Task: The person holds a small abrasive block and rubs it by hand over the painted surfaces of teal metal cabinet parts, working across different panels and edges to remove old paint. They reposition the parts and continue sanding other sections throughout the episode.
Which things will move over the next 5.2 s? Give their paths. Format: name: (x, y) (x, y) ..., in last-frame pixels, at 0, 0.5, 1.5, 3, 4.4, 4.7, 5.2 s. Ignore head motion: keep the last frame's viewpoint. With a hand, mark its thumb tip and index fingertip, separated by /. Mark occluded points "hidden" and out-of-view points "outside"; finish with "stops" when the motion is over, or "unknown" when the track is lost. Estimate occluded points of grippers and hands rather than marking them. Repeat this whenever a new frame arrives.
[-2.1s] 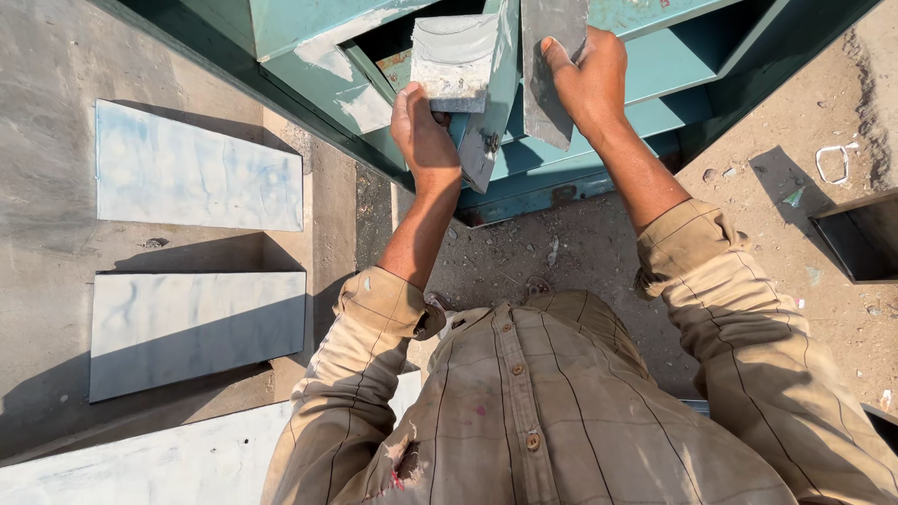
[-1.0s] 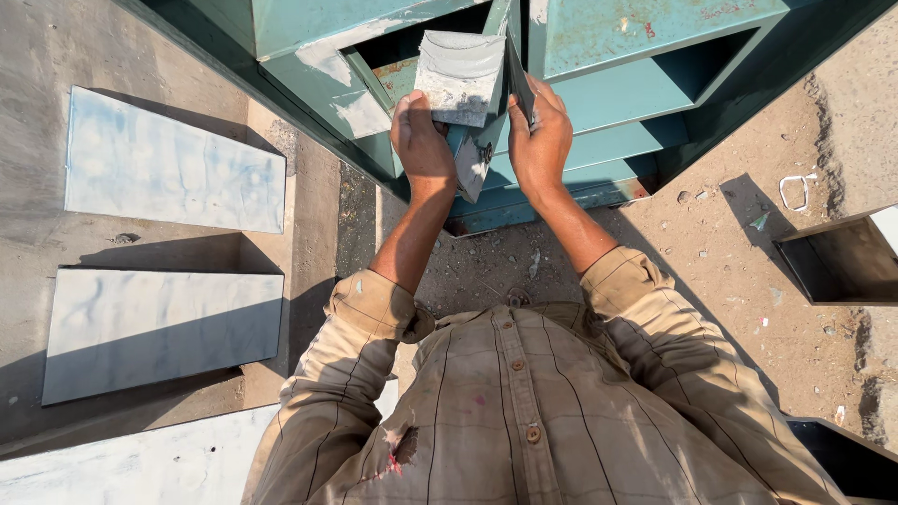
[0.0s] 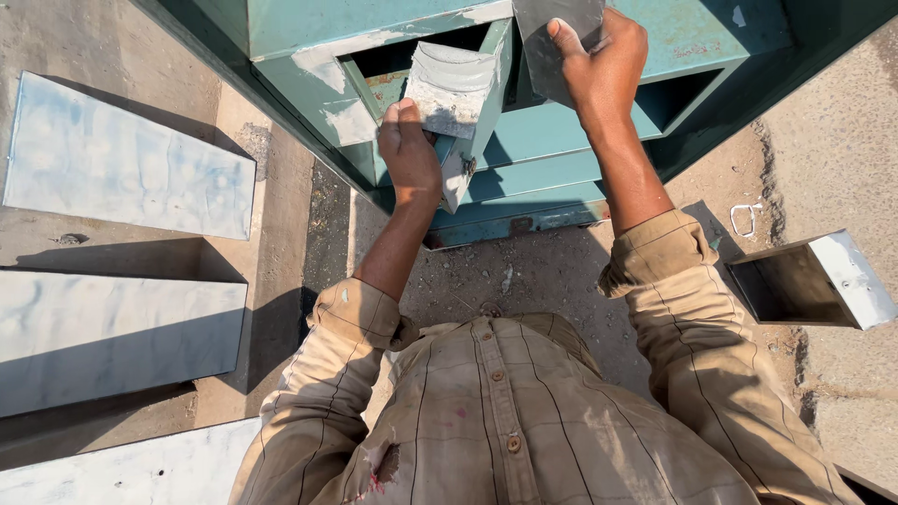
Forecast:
small putty-covered scraper blade: (450, 88) (427, 81) (484, 117) (523, 102) (494, 104) stops
large flat grey metal plate: (557, 42) (569, 143) (671, 40) hidden hidden hidden hidden
left hand: (406, 103)/(424, 108) (387, 93)/(406, 107) (441, 132)/(454, 153) (492, 80)/(500, 97) (460, 84)/(474, 95) (466, 85)/(479, 94) (469, 85)/(479, 97)
right hand: (543, 26)/(555, 24) (581, 111)/(585, 108) (504, 173)/(552, 118) (480, 234)/(506, 190) (442, 221)/(482, 182) (455, 217)/(491, 183) (453, 224)/(480, 188)

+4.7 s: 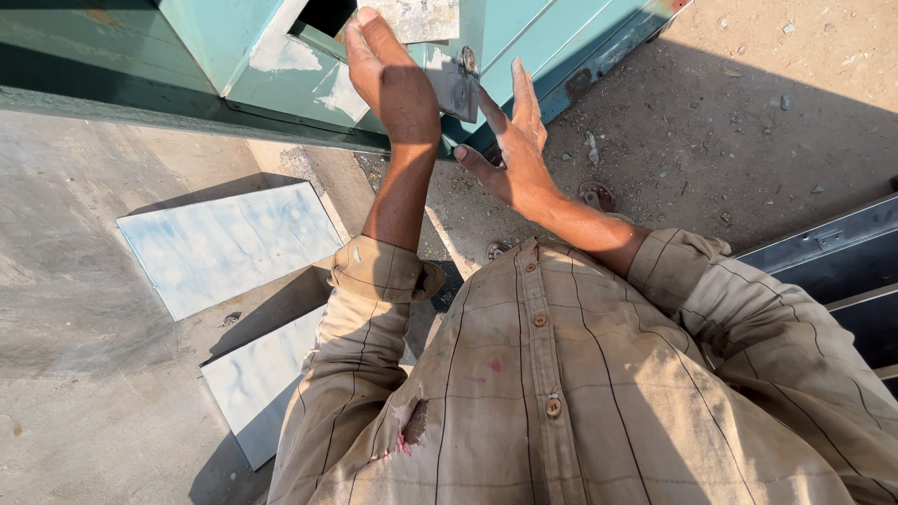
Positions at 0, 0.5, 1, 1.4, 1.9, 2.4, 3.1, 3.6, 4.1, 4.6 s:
small putty-covered scraper blade: (418, 17) (420, 15) (416, 11) (414, 15) (408, 16) (420, 15) (485, 13) (453, 155) (430, 189) (432, 174)
small teal locker door with lock: (466, 36) (466, 36) (466, 36) (466, 36) (466, 36) (466, 36) (410, 42) (398, 83) (387, 114) (390, 106)
left hand: (370, 26)/(394, 21) (373, 23)/(397, 23) (372, 25)/(394, 16) (365, 21)/(391, 24) (365, 26)/(387, 18) (374, 20)/(400, 21) (354, 27)/(379, 32) (328, 78)/(351, 95) (321, 117)/(341, 134) (316, 107)/(344, 119)
right hand: (456, 159)/(473, 99) (458, 168)/(464, 113) (463, 173)/(471, 101) (445, 147)/(464, 77) (493, 125)/(456, 108) (477, 147)/(482, 124) (506, 38)/(497, 11) (487, 172)/(451, 148) (451, 205)/(420, 185) (462, 183)/(422, 167)

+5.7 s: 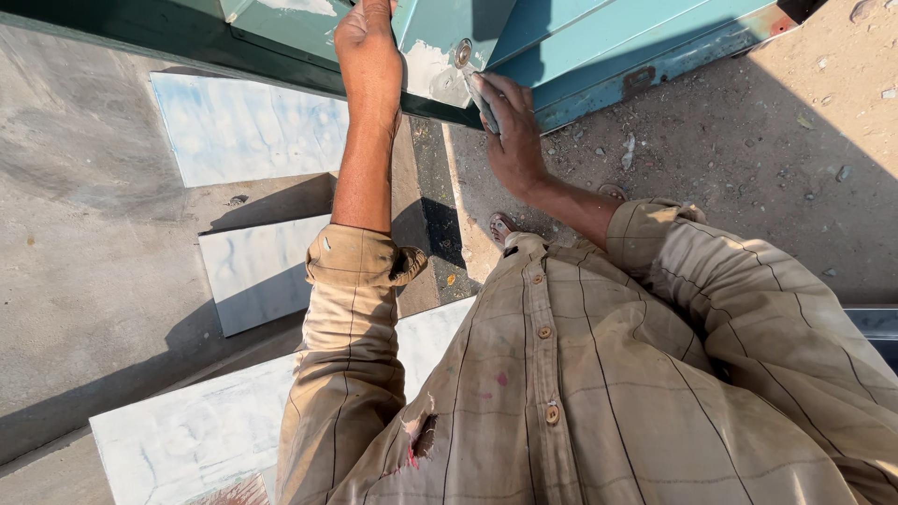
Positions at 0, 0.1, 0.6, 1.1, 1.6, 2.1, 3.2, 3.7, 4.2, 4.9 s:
small putty-covered scraper blade: (481, 101) (481, 106) (501, 118) (476, 148) (484, 108) (444, 114) (502, 98) (446, 81) (496, 106) (513, 105)
small teal locker door with lock: (455, 25) (460, 23) (462, 24) (466, 18) (477, 17) outside (481, 0) outside (475, 8) (484, 16)
left hand: outside/(404, 14) outside/(409, 13) (380, 0)/(414, 17) outside/(412, 4) outside/(451, 5) outside outside outside outside outside/(452, 4)
right hand: (490, 121)/(476, 75) (501, 135)/(478, 84) (506, 132)/(495, 96) (503, 167)/(472, 137) (491, 144)/(484, 93) (446, 161)/(451, 81) (507, 101)/(494, 94) (455, 101)/(444, 87) (500, 112)/(483, 105) (517, 109)/(501, 104)

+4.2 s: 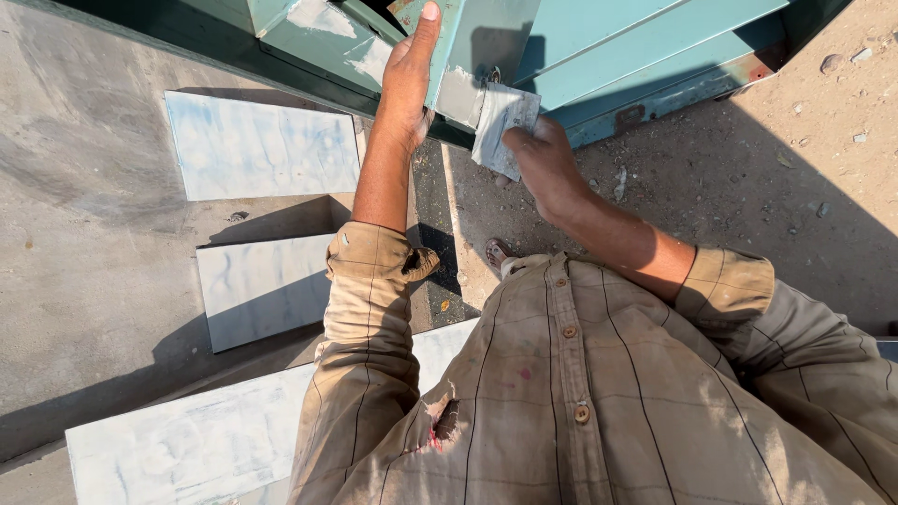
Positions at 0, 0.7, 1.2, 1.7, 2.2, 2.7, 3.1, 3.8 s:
small putty-covered scraper blade: (504, 129) (521, 128) (497, 114) (518, 133) (485, 110) (527, 120) (528, 100) (514, 117)
small teal locker door with lock: (488, 39) (496, 47) (505, 33) (500, 40) (509, 35) (507, 34) (511, 3) (509, 12)
left hand: (427, 22)/(454, 25) (438, 25)/(466, 36) (443, 21)/(468, 24) (442, 14)/(472, 34) (442, 16)/(458, 16) (444, 17)/(469, 26) (451, 7)/(482, 30) (448, 6)/(463, 9)
right hand: (508, 134)/(491, 128) (525, 131)/(509, 127) (498, 123)/(487, 117) (521, 139)/(508, 132) (486, 132)/(475, 128) (528, 129)/(518, 127) (530, 114)/(518, 114) (519, 119)/(510, 120)

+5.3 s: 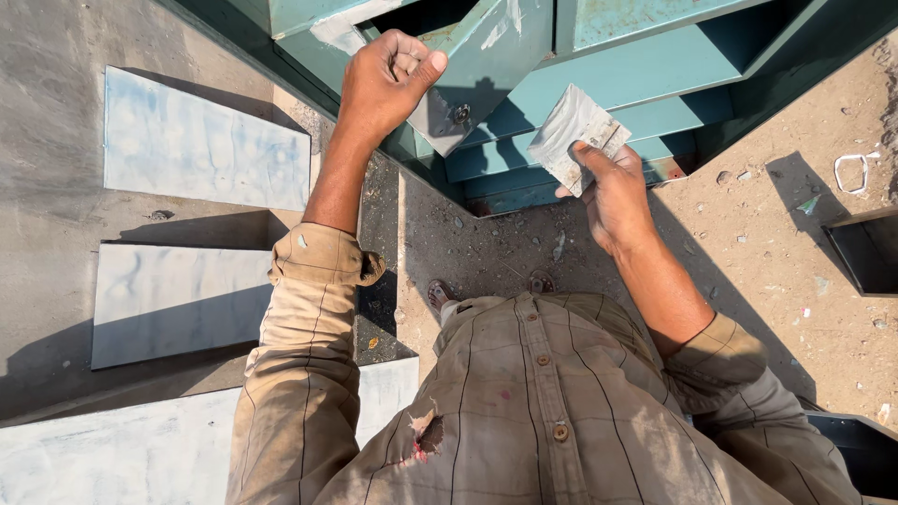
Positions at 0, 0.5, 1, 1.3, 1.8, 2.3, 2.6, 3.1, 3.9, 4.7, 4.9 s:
small putty-covered scraper blade: (578, 137) (625, 145) (600, 2) outside outside (636, 24) outside outside outside outside outside
small teal locker door with lock: (484, 63) (486, 33) (490, 25) stops
left hand: (443, 59)/(423, 56) (422, 14)/(395, 4) (481, 11)/outside (487, 17)/outside (489, 12)/outside (489, 12)/outside (490, 10)/outside (495, 6)/outside (501, 4)/outside (492, 7)/outside (490, 7)/outside
right hand: (582, 149)/(575, 138) (634, 152)/(626, 133) (601, 45)/outside (612, 29)/outside (618, 32)/outside (625, 56)/outside (608, 38)/outside (627, 47)/outside (642, 11)/outside (581, 25)/outside outside

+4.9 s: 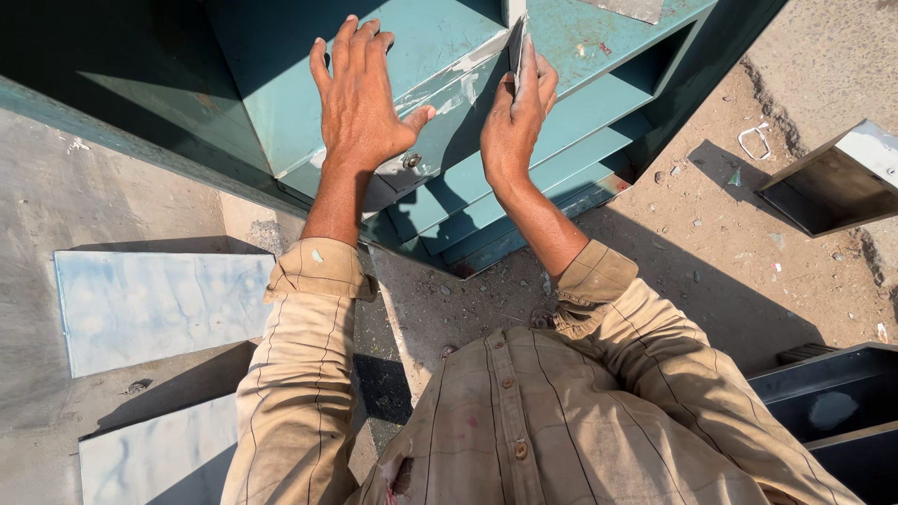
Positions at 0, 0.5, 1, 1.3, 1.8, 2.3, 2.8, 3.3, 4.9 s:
small putty-covered scraper blade: (521, 62) (495, 29) (543, 38) (553, 71) (532, 34) (566, 19) (542, 53) (548, 89) (581, 290)
small teal locker door with lock: (446, 119) (446, 119) (446, 119) (446, 119) (446, 119) (446, 119) (446, 119) (446, 119) (495, 127)
left hand: (430, 112)/(387, 39) (429, 110)/(387, 38) (433, 109)/(387, 34) (427, 114)/(381, 37) (419, 121)/(373, 55) (419, 120)/(371, 48) (419, 119)/(371, 48) (421, 114)/(373, 43) (545, 253)/(522, 200)
right hand: (504, 81)/(525, 36) (473, 65)/(508, 10) (564, 64)/(531, 24) (569, 99)/(535, 70) (574, 40)/(522, 57) (596, 53)/(554, 52) (559, 88)/(523, 54) (567, 119)/(531, 79) (561, 290)/(555, 280)

